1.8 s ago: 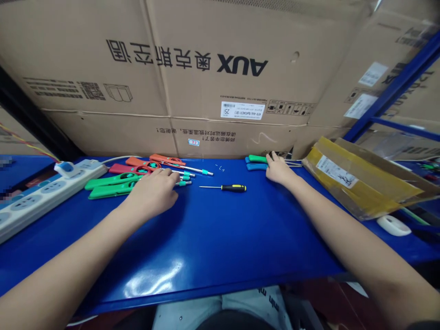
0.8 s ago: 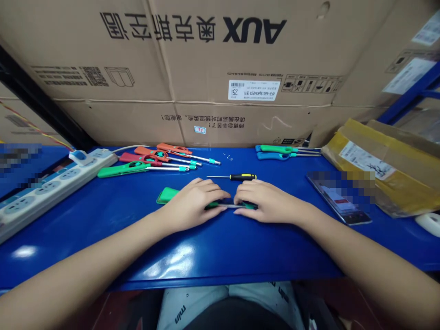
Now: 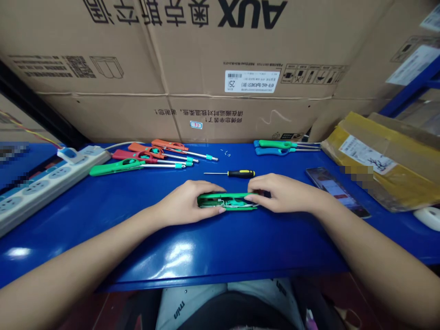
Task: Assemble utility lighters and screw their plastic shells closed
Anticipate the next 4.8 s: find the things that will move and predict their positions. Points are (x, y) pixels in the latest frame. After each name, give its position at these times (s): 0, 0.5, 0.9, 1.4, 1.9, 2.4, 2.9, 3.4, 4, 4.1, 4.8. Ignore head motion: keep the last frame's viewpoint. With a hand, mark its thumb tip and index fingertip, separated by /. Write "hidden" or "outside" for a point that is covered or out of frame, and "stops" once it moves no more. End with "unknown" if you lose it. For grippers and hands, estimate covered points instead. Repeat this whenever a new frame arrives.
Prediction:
green utility lighter body shell: (227, 205) (223, 214) (222, 211) (226, 210) (229, 205) (233, 207) (230, 212) stops
green lighter cover shell: (225, 195) (224, 188) (226, 188) (226, 188) (226, 188) (226, 188) (226, 188) (226, 188) (224, 184) stops
lighter fuel tank and wired nozzle assembly: (221, 203) (221, 211) (223, 209) (223, 208) (225, 201) (225, 203) (226, 199) (224, 194) (222, 199) stops
teal lighter trigger: (233, 204) (235, 206) (234, 205) (239, 191) (238, 189) (238, 189) (238, 189) (238, 189) (238, 187) (238, 186) (247, 192)
left hand: (224, 211)/(229, 195) (217, 195)/(218, 186) (222, 220)/(221, 206) (223, 215)/(220, 204) (224, 206)/(218, 204) (224, 208)/(227, 204) (223, 202)/(225, 199) (221, 198)/(222, 194) (211, 189)/(212, 189) (211, 189)/(211, 189) (211, 185)/(211, 185)
right hand: (247, 202)/(256, 204) (246, 186)/(253, 185) (238, 210)/(243, 210) (245, 190)/(249, 192) (253, 214)/(266, 204) (249, 214)/(258, 205) (248, 208)/(262, 207) (249, 197)/(253, 197) (248, 186)/(245, 184) (248, 185)/(246, 186) (253, 184)/(259, 187)

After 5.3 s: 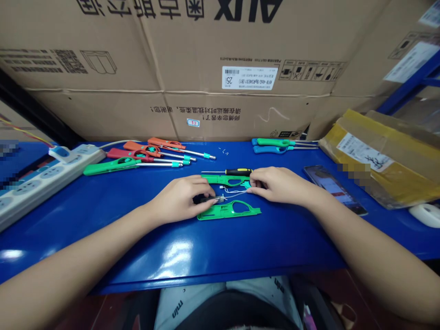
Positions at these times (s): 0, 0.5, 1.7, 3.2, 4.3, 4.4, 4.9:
lighter fuel tank and wired nozzle assembly: (221, 198) (222, 194) (223, 195) (220, 214) (223, 193) (224, 197) (221, 204)
left hand: (216, 201)/(215, 200) (215, 199)/(217, 196) (218, 200)/(220, 195) (211, 218)/(215, 217) (212, 196)/(227, 191) (213, 200)/(228, 195) (208, 209)/(224, 205)
right hand: (248, 190)/(257, 190) (245, 189)/(246, 185) (245, 193)/(242, 194) (243, 212)/(243, 210) (241, 192)/(238, 188) (241, 190)/(239, 191) (239, 198)/(238, 202)

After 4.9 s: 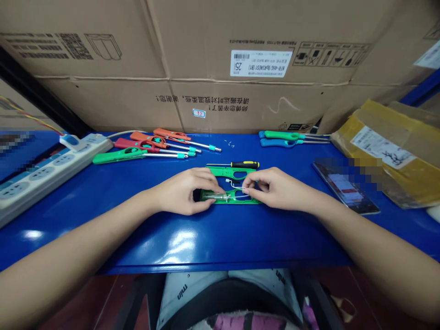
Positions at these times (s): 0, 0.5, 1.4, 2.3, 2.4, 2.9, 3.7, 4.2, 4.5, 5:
left hand: (213, 200)/(229, 197) (216, 202)/(227, 198) (220, 202)/(227, 203) (221, 205)/(230, 193) (223, 204)/(232, 194) (225, 202)/(233, 198) (225, 203)/(234, 198) (224, 202)/(233, 197) (225, 199)/(234, 194) (229, 198)/(234, 192)
right hand: (245, 191)/(243, 194) (244, 193)/(243, 197) (245, 192)/(245, 196) (236, 203)/(238, 200) (237, 203)/(240, 201) (240, 195)/(243, 198) (240, 192)/(244, 194) (243, 191)/(242, 196) stops

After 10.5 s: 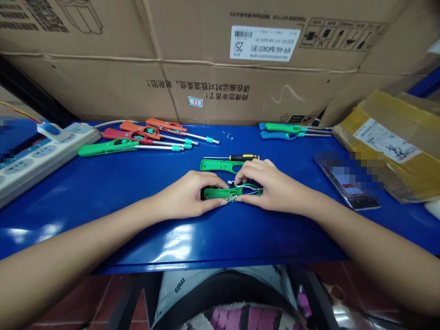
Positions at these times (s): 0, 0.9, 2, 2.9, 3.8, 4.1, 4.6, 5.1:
teal lighter trigger: hidden hidden hidden hidden (256, 174) (249, 167) (239, 177) (236, 179)
left hand: (226, 202)/(231, 194) (224, 199)/(235, 185) (215, 195)/(227, 189) (214, 194)/(231, 187) (215, 196)/(228, 190) (222, 182)/(227, 181) (231, 191)/(236, 175) (229, 187)/(231, 177)
right hand: (238, 198)/(238, 187) (238, 190)/(243, 184) (243, 182)/(245, 184) (263, 184)/(258, 187) (257, 178)/(254, 173) (250, 171)/(242, 165) (237, 183)/(238, 173) (237, 184)/(235, 175)

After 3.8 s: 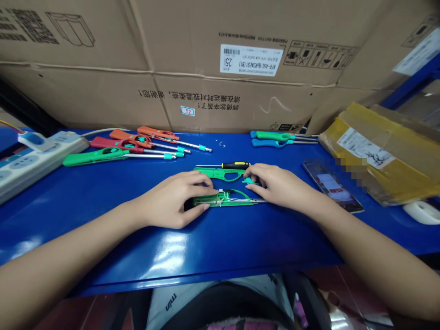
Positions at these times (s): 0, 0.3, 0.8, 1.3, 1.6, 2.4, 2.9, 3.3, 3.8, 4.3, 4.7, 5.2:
teal lighter trigger: (247, 182) (240, 175) (229, 186) (228, 188) (229, 189) (225, 192) (227, 188) (225, 193) (224, 194) (227, 194) (237, 189) (237, 195)
left hand: (207, 205)/(220, 198) (213, 191)/(219, 189) (223, 200)/(227, 184) (221, 196)/(223, 185) (219, 196)/(223, 193) (218, 196)/(223, 190) (223, 199)/(224, 187) (224, 199)/(225, 185) (220, 196)/(225, 191) (224, 196)/(227, 190) (223, 192)/(225, 185) (222, 194)/(226, 193)
right hand: (249, 185)/(245, 180) (241, 180)/(233, 173) (227, 193)/(229, 182) (228, 192)/(226, 183) (229, 197)/(225, 184) (229, 194)/(224, 189) (228, 196)/(230, 189) (228, 196)/(225, 193) (228, 196)/(226, 190) (231, 199)/(226, 192) (239, 195)/(235, 189) (241, 201)/(236, 195)

